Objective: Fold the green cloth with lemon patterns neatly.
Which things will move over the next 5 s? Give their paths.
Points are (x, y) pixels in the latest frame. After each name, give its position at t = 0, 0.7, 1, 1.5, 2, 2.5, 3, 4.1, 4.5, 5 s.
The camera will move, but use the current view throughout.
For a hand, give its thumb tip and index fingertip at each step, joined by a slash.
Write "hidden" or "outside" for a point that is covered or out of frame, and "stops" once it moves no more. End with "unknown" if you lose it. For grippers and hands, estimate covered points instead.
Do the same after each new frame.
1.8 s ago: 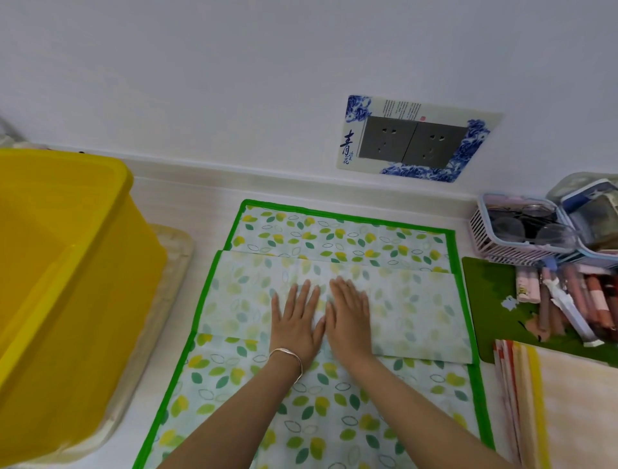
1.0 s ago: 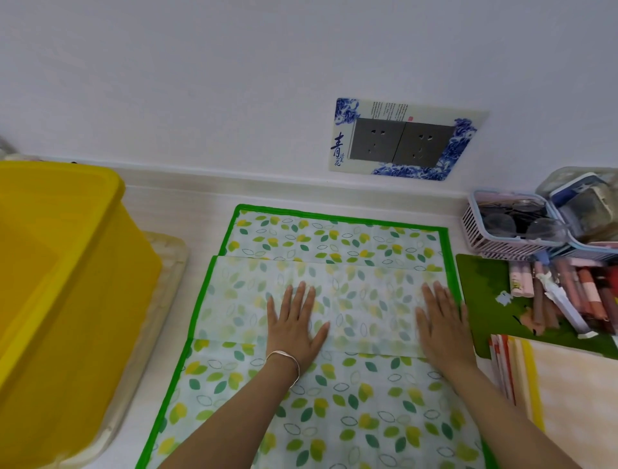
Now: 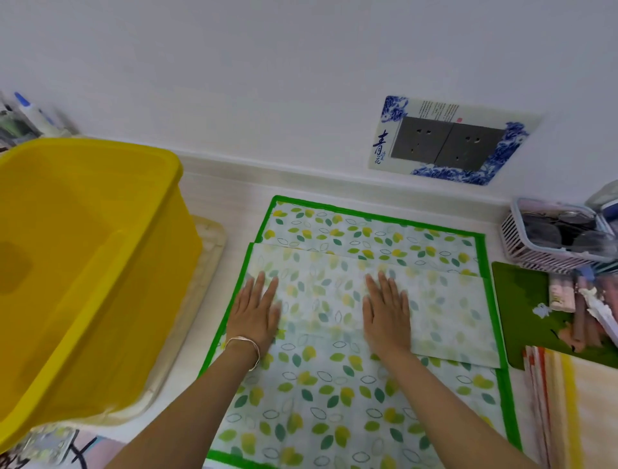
lemon-patterned cloth with green trim: (363, 302) (357, 299) (357, 315) (359, 335) (358, 338) (355, 343) (354, 354) (363, 322) (357, 324) (355, 329)
left hand: (279, 302)/(272, 274) (329, 261)/(321, 244) (319, 281)/(307, 279) (315, 352)/(298, 359) (280, 400)/(305, 358) (269, 427)/(304, 387) (277, 404)/(337, 393) (316, 355)/(305, 362) (313, 366)/(304, 372) (339, 440)/(351, 384)
right hand: (369, 297)/(371, 274) (381, 360)/(373, 358) (401, 343)/(402, 335) (407, 325)/(410, 321) (422, 420)/(403, 392) (396, 428)/(366, 399) (379, 445)/(359, 408) (392, 375)/(397, 385) (395, 384)/(405, 394) (399, 382)/(404, 379)

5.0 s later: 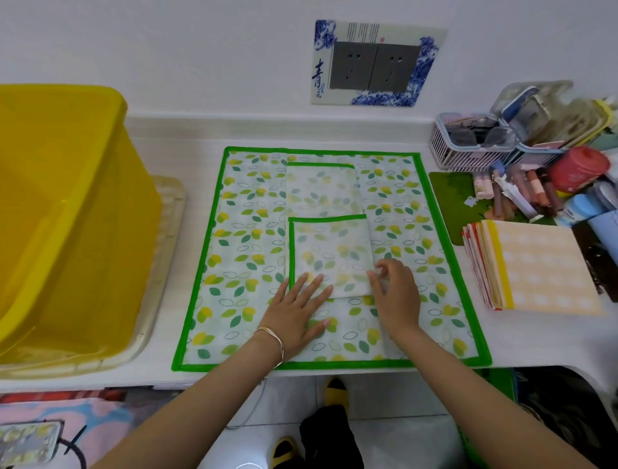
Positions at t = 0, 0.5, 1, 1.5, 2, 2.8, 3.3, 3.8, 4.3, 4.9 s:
lemon-patterned cloth with green trim: (326, 235) (328, 234) (329, 234) (327, 262) (332, 280) (328, 251) (328, 241) (328, 241) (327, 236) (328, 242)
left hand: (330, 320)/(331, 282) (327, 318)/(324, 290) (331, 317)/(332, 280) (296, 325)/(323, 292) (262, 318)/(319, 284) (290, 284)/(281, 292) (297, 265)/(283, 267) (317, 250)/(314, 225) (314, 252)/(312, 227) (310, 239)/(302, 217)
right hand: (370, 271)/(374, 269) (378, 320)/(370, 289) (364, 314)/(347, 290) (371, 336)/(349, 318) (381, 346)/(348, 319) (361, 285)/(363, 289) (354, 262)/(368, 259) (344, 248)/(356, 223) (320, 244)/(321, 223) (358, 246)/(371, 225)

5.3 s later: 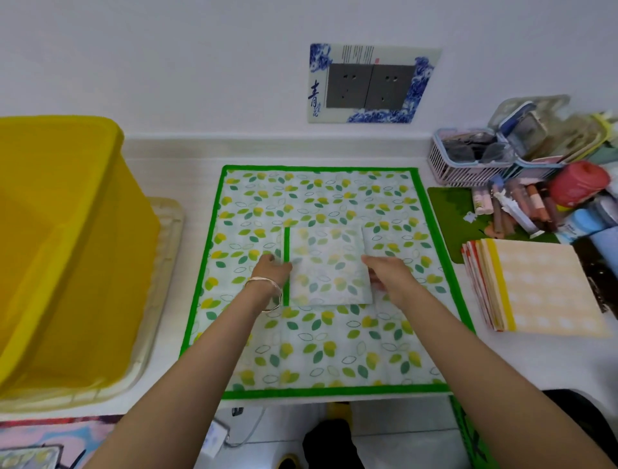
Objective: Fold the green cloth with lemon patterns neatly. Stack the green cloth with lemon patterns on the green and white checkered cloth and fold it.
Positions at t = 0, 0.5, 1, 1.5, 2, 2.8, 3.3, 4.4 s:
lemon-patterned cloth with green trim: (325, 265) (365, 276) (524, 262) (546, 283) (539, 285) (543, 281) stops
lemon-patterned cloth with green trim: (323, 319) (323, 319) (323, 319) (323, 319) (323, 319) (323, 319) (322, 264) (321, 258)
left hand: (290, 262)/(274, 256) (323, 269)/(315, 264) (474, 246)/(457, 242) (506, 273)/(503, 273) (502, 273)/(492, 273) (324, 355)/(303, 303) (298, 412)/(292, 328) (293, 340)/(288, 345)
right hand: (361, 257)/(362, 262) (400, 269)/(395, 269) (574, 256)/(561, 257) (593, 275)/(586, 272) (582, 275)/(585, 269) (348, 356)/(345, 337) (324, 396)/(320, 372) (332, 345)/(332, 346)

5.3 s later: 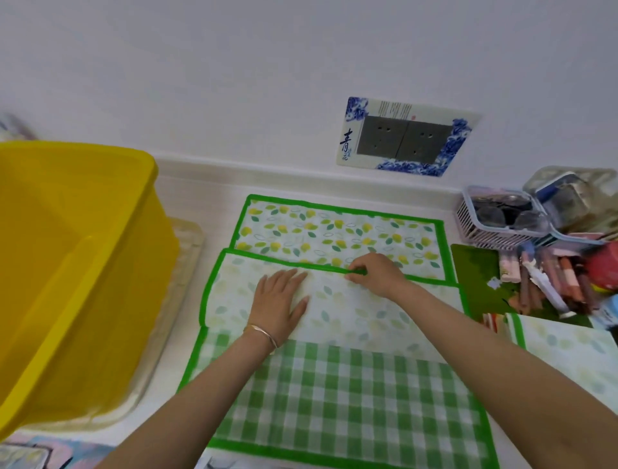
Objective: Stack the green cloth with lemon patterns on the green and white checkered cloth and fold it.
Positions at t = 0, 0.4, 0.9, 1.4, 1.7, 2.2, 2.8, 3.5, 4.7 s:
lemon-patterned cloth with green trim: (338, 276) (336, 273) (337, 270) (335, 272) (333, 273) (335, 272) (340, 272) (338, 271) (339, 300)
left hand: (308, 296)/(303, 274) (311, 309)/(308, 281) (309, 307)/(304, 280) (324, 315)/(305, 279) (323, 315)/(305, 280) (323, 313)/(306, 280) (257, 310)/(254, 281) (321, 355)/(319, 308) (303, 293)/(287, 294)
right hand: (345, 273)/(347, 273) (333, 279)/(336, 267) (322, 301)/(323, 279) (375, 307)/(386, 280) (422, 313)/(435, 289) (333, 296)/(336, 274) (333, 301)/(335, 278) (367, 355)/(355, 334) (380, 316)/(383, 315)

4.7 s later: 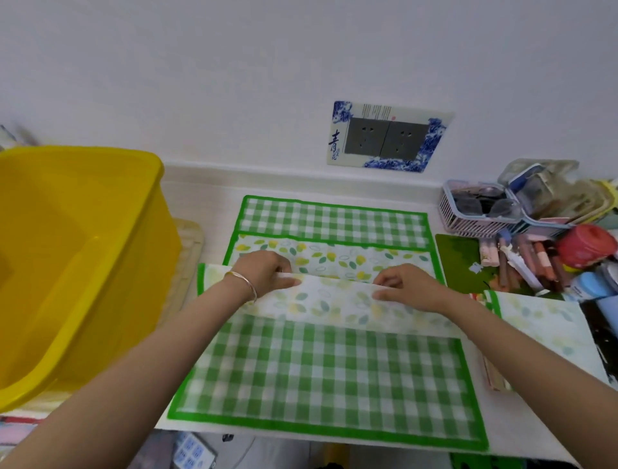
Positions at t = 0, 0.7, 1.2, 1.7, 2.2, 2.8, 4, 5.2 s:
lemon-patterned cloth with green trim: (333, 287) (335, 273) (331, 273) (330, 270) (330, 269) (330, 271) (330, 272) (335, 307)
left hand: (299, 277)/(284, 279) (323, 276)/(319, 255) (319, 280)/(314, 259) (326, 281)/(312, 254) (335, 287)/(312, 253) (316, 275)/(312, 253) (305, 247)/(296, 230) (265, 369)/(297, 329)
right hand: (370, 295)/(373, 294) (359, 245)/(359, 245) (336, 259)/(335, 244) (339, 271)/(342, 252) (405, 275)/(411, 257) (332, 267)/(338, 251) (350, 310)/(342, 313) (386, 349)/(373, 325)

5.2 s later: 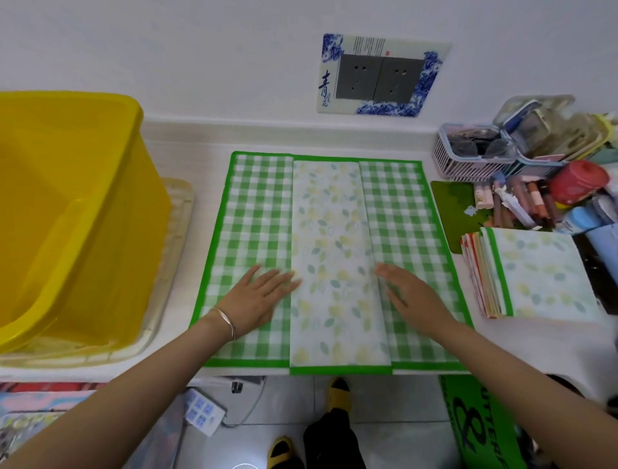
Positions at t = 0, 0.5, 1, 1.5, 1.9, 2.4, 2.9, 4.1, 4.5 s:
lemon-patterned cloth with green trim: (334, 253) (332, 255) (330, 264) (331, 263) (331, 234) (330, 230) (330, 229) (330, 230) (328, 238)
left hand: (269, 318)/(298, 276) (281, 329)/(304, 290) (292, 329)/(325, 299) (293, 304)/(300, 295) (299, 281)/(284, 291) (304, 267)/(292, 244) (327, 277)/(319, 246) (301, 275)/(297, 248) (302, 306)/(308, 259)
right hand: (386, 289)/(373, 269) (388, 315)/(345, 290) (351, 339)/(333, 306) (369, 313)/(357, 296) (363, 280)/(368, 289) (363, 275)/(373, 274) (334, 274)/(363, 254) (355, 297)/(345, 280) (384, 309)/(354, 285)

